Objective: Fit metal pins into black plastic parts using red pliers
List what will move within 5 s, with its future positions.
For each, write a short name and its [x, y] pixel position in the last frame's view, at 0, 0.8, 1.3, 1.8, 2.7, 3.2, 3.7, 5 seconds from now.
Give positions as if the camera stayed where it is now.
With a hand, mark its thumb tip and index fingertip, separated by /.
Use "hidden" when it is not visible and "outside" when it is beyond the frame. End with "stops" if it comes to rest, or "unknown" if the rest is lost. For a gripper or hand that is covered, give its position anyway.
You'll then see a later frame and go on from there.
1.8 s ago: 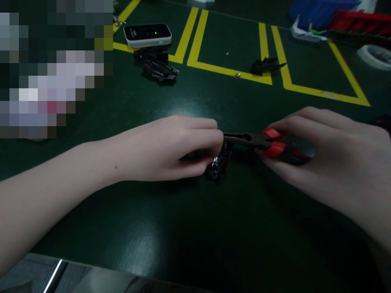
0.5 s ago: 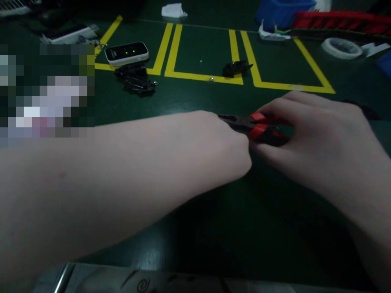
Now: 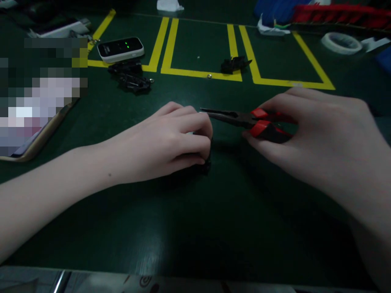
red-handled needle-nose pliers: [255, 122] [264, 105] [273, 139] [257, 142] [242, 152] stops
black plastic part: [204, 161] [198, 146] [195, 145] [197, 152] [199, 159] [200, 159] [200, 158] [198, 156]
left hand: [198, 155]/[200, 159] [207, 168]/[208, 126] [193, 159]/[213, 127] [195, 162]/[196, 141] [197, 170]/[201, 150] [199, 168]/[204, 149] stops
right hand: [255, 131]/[256, 118] [240, 134]/[264, 100] [264, 152]/[270, 123] [264, 134]/[260, 129] [248, 138]/[247, 143] [252, 135]/[250, 143] [255, 135]/[252, 144] [255, 136]/[255, 142]

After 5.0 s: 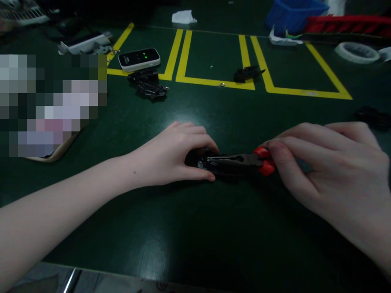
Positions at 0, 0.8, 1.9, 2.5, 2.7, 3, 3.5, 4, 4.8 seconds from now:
red-handled needle-nose pliers: [259, 160] [261, 158] [261, 157] [263, 159] [269, 155] [263, 158] [270, 161] [271, 158] [262, 164]
black plastic part: [211, 164] [215, 169] [202, 160] [200, 164] [201, 164] [202, 168] [201, 171] [198, 164] [197, 167]
left hand: [214, 175]/[215, 156] [205, 161]/[223, 146] [218, 174]/[201, 159] [220, 181]/[198, 171] [220, 182]/[199, 171] [222, 184]/[198, 171] [222, 192]/[208, 179] [216, 187]/[204, 170] [211, 186]/[206, 164]
right hand: [272, 147]/[270, 152] [272, 144]/[265, 153] [259, 159]/[260, 152] [250, 170]/[262, 152] [254, 164]/[265, 149] [254, 166]/[263, 153] [257, 167]/[272, 150] [259, 163]/[268, 151] [253, 170]/[261, 162]

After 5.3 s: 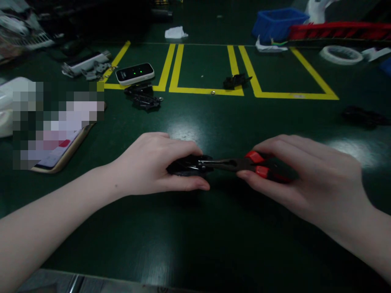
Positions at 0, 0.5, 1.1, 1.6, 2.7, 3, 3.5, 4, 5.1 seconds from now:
left hand: [208, 184]/[198, 163] [206, 183]/[199, 164] [206, 185]/[200, 165] [202, 186]/[205, 161] [201, 176]/[201, 145] [202, 175]/[179, 157] [192, 169]/[176, 161] [191, 171]/[174, 162] [195, 175]/[176, 164]

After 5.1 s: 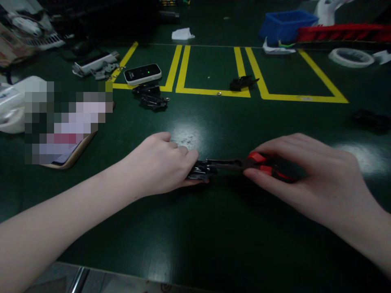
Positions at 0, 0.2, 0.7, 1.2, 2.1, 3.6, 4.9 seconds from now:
red-handled needle-nose pliers: [255, 164] [253, 166] [257, 166] [260, 162] [266, 163] [257, 165] [255, 166]
left hand: [200, 176]/[182, 164] [202, 176]/[182, 164] [207, 184]/[182, 166] [206, 178]/[190, 165] [206, 176]/[193, 167] [206, 182]/[197, 166] [206, 180]/[196, 166]
right hand: [250, 169]/[255, 158] [247, 172]/[253, 160] [249, 173]/[258, 158] [252, 169]/[261, 155] [255, 169]/[264, 155] [250, 172]/[256, 162] [249, 174]/[258, 164]

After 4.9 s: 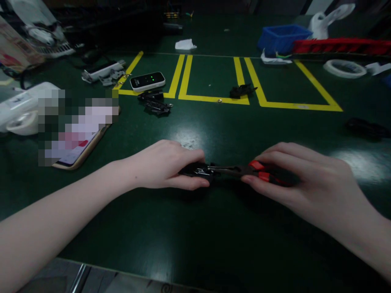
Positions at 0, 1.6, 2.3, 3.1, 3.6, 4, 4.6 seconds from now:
red-handled needle-nose pliers: [254, 171] [255, 167] [285, 152] [306, 133] [324, 117] [336, 120] [268, 153]
black plastic part: [197, 171] [210, 171] [204, 157] [205, 156] [213, 154] [211, 159] [203, 156]
left hand: [208, 183]/[198, 170] [209, 179]/[220, 158] [202, 162]/[215, 145] [200, 163]/[222, 151] [209, 158]/[225, 153] [210, 154]/[216, 159] [208, 162]/[215, 146]
right hand: [248, 178]/[257, 169] [251, 170]/[254, 160] [278, 163]/[278, 147] unknown

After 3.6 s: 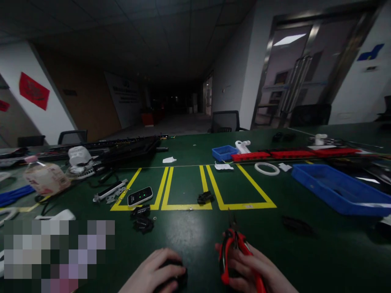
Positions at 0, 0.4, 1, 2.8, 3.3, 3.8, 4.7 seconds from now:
red-handled needle-nose pliers: [233, 236] [231, 246] [218, 267] hidden [212, 291] stops
black plastic part: [177, 275] [175, 282] [167, 281] outside outside [161, 292] [162, 288]
left hand: [174, 281]/[187, 272] [174, 277]/[180, 281] [171, 289]/[178, 264] outside/[168, 291] outside/[169, 290] outside/[170, 287] outside/[171, 284]
right hand: [234, 244]/[223, 235] [244, 254]/[215, 239] [225, 283]/[217, 251] unknown

